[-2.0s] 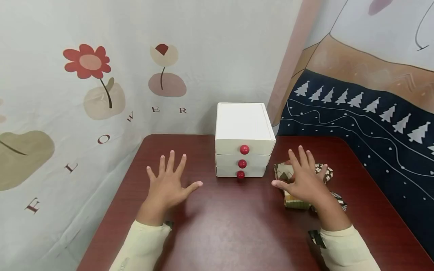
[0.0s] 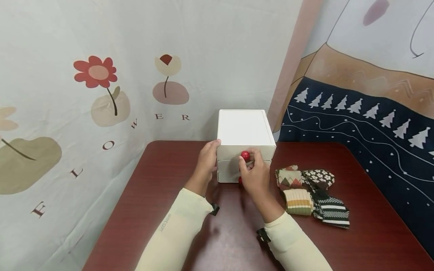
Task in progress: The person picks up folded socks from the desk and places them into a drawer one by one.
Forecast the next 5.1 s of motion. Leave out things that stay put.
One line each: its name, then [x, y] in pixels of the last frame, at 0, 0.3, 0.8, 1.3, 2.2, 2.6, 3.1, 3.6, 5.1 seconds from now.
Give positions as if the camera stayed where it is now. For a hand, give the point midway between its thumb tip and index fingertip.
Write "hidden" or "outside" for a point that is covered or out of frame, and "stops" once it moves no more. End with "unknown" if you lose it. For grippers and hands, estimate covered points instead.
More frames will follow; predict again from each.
white drawer with red knob: [245, 153] [246, 154] [246, 161] [247, 170] [247, 175] stops
cream socks with orange and green stripes: [298, 202] [298, 202] [298, 202] [298, 202] [298, 202] [298, 202] [298, 202] [292, 201] [293, 209]
right hand: [238, 154] [238, 156] [238, 164] [239, 173] [240, 179] [250, 187] [274, 193] [286, 194] [284, 208]

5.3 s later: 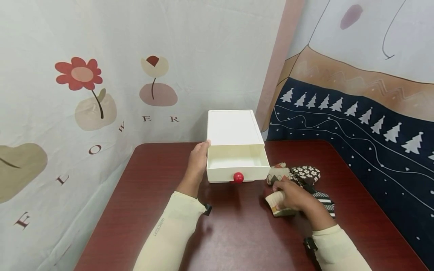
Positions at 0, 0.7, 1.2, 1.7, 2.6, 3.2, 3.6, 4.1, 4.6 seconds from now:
cream socks with orange and green stripes: [281, 203] [281, 204] [287, 196] [292, 179] [263, 145] [228, 145] [221, 150] [220, 154] [219, 156]
right hand: [271, 203] [272, 201] [276, 195] [285, 179] [262, 142] [225, 148] [218, 155] [214, 160] [212, 162]

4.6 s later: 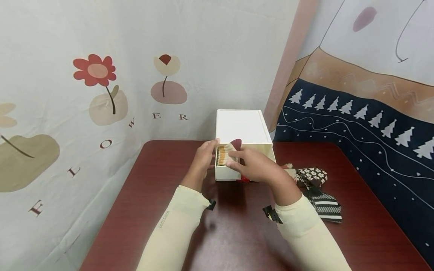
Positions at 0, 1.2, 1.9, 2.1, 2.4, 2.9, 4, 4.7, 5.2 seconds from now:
black and white striped socks: [326, 206] [326, 206] [326, 206] [326, 206] [326, 206] [326, 206] [328, 208] [327, 210] [325, 217]
right hand: [221, 160] [222, 163] [257, 154] [271, 159] [284, 167] [300, 189] [314, 207] [312, 209] [307, 210]

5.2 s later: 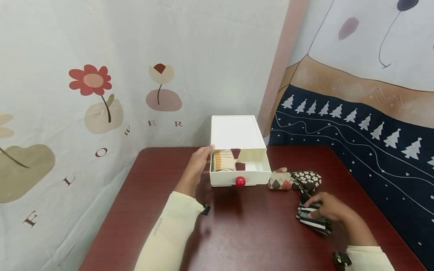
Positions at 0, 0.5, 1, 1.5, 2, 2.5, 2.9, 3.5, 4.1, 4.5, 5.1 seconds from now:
black and white striped socks: [313, 216] [309, 206] [302, 175] [281, 153] [251, 150] [244, 153] [245, 154] [244, 157] stops
right hand: [302, 212] [296, 202] [294, 168] [275, 147] [250, 148] [242, 155] [242, 158] [241, 161] [239, 162] [241, 160] [237, 166]

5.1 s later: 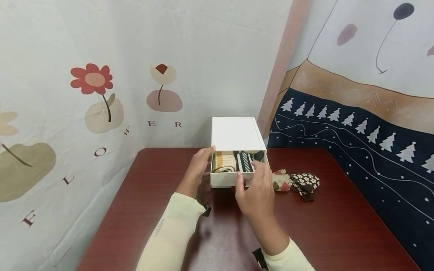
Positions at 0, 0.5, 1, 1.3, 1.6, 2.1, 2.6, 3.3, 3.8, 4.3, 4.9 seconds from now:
white drawer with red knob: [235, 179] [235, 179] [241, 179] [242, 177] [241, 171] [239, 163] [239, 159] stops
right hand: [239, 168] [239, 184] [234, 184] [235, 181] [234, 175] [232, 167] [232, 162] [232, 160] [239, 169] [232, 173] [231, 178]

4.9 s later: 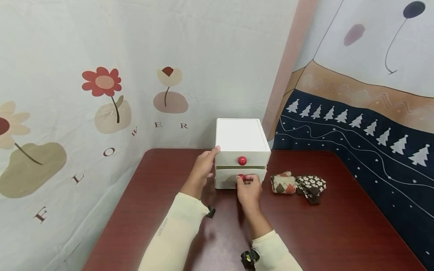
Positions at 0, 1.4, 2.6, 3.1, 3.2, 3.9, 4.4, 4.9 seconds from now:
white drawer with red knob: [241, 175] [241, 190] [242, 194] stops
right hand: [235, 179] [236, 194] [236, 199] [238, 203] [240, 208] [264, 204] [272, 190] [274, 182]

